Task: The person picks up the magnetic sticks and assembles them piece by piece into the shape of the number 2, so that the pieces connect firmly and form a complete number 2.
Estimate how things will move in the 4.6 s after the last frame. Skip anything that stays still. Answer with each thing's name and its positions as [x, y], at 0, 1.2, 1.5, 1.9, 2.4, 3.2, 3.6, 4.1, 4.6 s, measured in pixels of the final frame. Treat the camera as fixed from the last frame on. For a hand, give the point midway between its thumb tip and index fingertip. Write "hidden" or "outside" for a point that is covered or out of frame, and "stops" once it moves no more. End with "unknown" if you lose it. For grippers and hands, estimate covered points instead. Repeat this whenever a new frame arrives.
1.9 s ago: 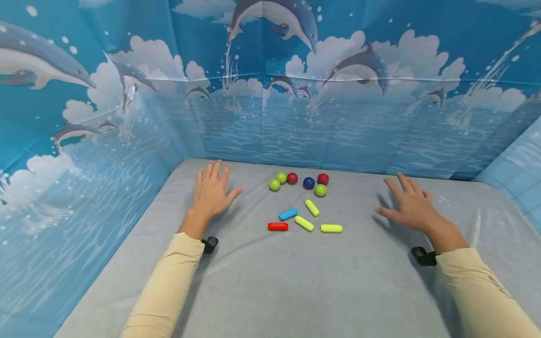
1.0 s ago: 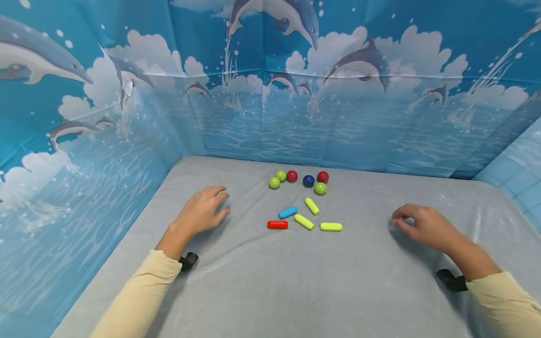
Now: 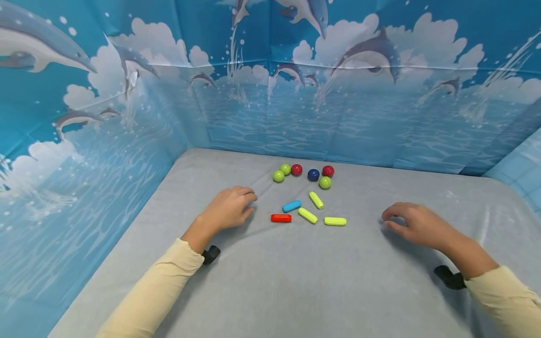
left hand: [262, 206] [303, 203] [302, 206] [302, 206] [302, 207] [301, 206] [301, 205] [340, 222] [336, 221]
right hand: [391, 223] [357, 210] [357, 201] [356, 199] [352, 199] [344, 204] [344, 204] [346, 203] [353, 201]

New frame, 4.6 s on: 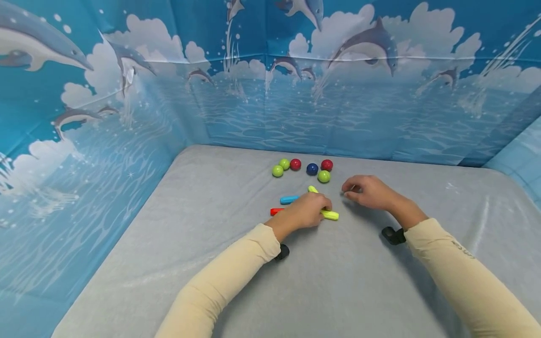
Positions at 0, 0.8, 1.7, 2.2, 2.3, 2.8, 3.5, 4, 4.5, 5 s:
yellow-green magnetic stick: [329, 214] [315, 203] [312, 198] [311, 198] [312, 197] [312, 196] [307, 185] [305, 185] [313, 187] [314, 186]
green magnetic ball: [324, 177] [324, 177] [323, 176] [343, 181] [346, 181] [333, 192] [330, 191] stops
left hand: [335, 215] [322, 204] [319, 199] [317, 199] [317, 200] [318, 198] [314, 185] [313, 185] [319, 186] [319, 184]
right hand: [352, 194] [363, 191] [331, 178] [347, 181] [350, 182] [340, 193] [336, 192] stops

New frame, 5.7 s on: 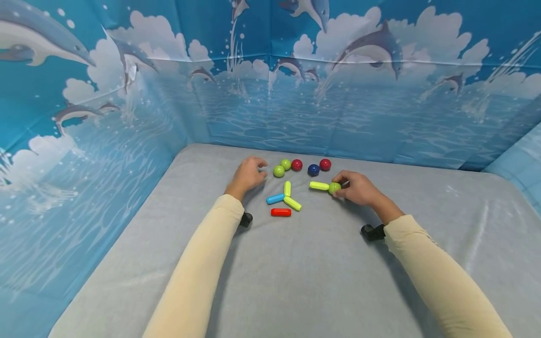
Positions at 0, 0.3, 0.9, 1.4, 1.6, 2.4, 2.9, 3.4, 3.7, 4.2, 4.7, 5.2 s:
green magnetic ball: [279, 171] [279, 171] [279, 174] [278, 176] [278, 176] [273, 177] [288, 171] [299, 180] [303, 182] stops
left hand: [275, 169] [289, 168] [290, 171] [291, 174] [290, 174] [286, 175] [300, 171] [310, 180] [315, 182] stops

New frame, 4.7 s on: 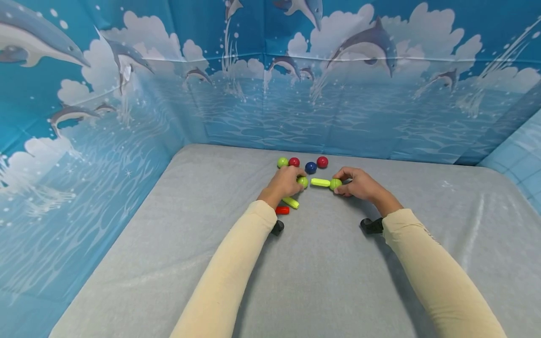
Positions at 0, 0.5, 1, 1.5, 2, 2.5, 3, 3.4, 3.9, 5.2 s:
yellow-green magnetic stick: [320, 182] [320, 183] [319, 183] [319, 184] [319, 183] [314, 185] [312, 182] [306, 181] [296, 182] [298, 182]
yellow-green magnetic stick: [290, 202] [290, 202] [290, 202] [290, 202] [290, 202] [290, 202] [290, 202] [290, 202] [290, 202] [314, 206]
green magnetic ball: [336, 185] [336, 185] [334, 185] [335, 185] [334, 185] [330, 185] [327, 184] [322, 183] [311, 184] [312, 183]
green magnetic ball: [302, 182] [302, 182] [304, 183] [304, 184] [303, 183] [299, 184] [296, 180] [292, 180] [281, 181] [284, 180]
left hand: [313, 182] [314, 182] [315, 183] [307, 176] [292, 176] [308, 180] [312, 182] [306, 180] [295, 179] [301, 182]
right hand: [342, 186] [342, 187] [341, 186] [341, 186] [340, 185] [337, 183] [345, 185] [342, 190] [324, 203] [323, 208]

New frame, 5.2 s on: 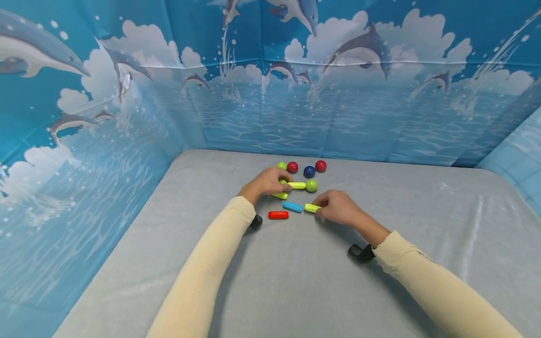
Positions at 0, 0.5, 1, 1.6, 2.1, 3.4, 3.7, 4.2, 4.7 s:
yellow-green magnetic stick: [314, 208] [322, 204] [319, 199] [316, 196] [315, 194] [311, 197] stops
right hand: [322, 210] [330, 204] [327, 200] [322, 196] [325, 193] [338, 179] [341, 168] [333, 165] [330, 170]

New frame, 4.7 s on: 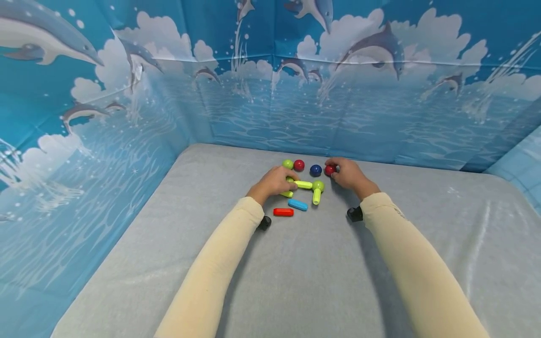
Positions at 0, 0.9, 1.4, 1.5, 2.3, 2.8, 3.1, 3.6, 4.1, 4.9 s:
yellow-green magnetic stick: [303, 185] [303, 184] [303, 184] [303, 183] [303, 183] [303, 184] [303, 183] [314, 183] stops
yellow-green magnetic stick: [317, 196] [317, 196] [317, 196] [317, 196] [317, 196] [318, 194] [318, 194] [330, 194] stops
green magnetic ball: [318, 187] [319, 186] [318, 185] [318, 186] [318, 186] [319, 186] [319, 185] [329, 184] stops
green magnetic ball: [290, 181] [289, 181] [289, 180] [290, 181] [289, 180] [290, 180] [290, 180] [301, 178] stops
red magnetic ball: [330, 171] [335, 176] [339, 188] [339, 194] [324, 210] [318, 206] [318, 206] [330, 208] stops
left hand: [306, 184] [306, 184] [306, 184] [307, 184] [307, 184] [307, 183] [307, 183] [318, 183] [321, 177] [301, 200]
right hand: [338, 169] [343, 176] [346, 189] [346, 195] [332, 211] [326, 207] [326, 208] [339, 208] stops

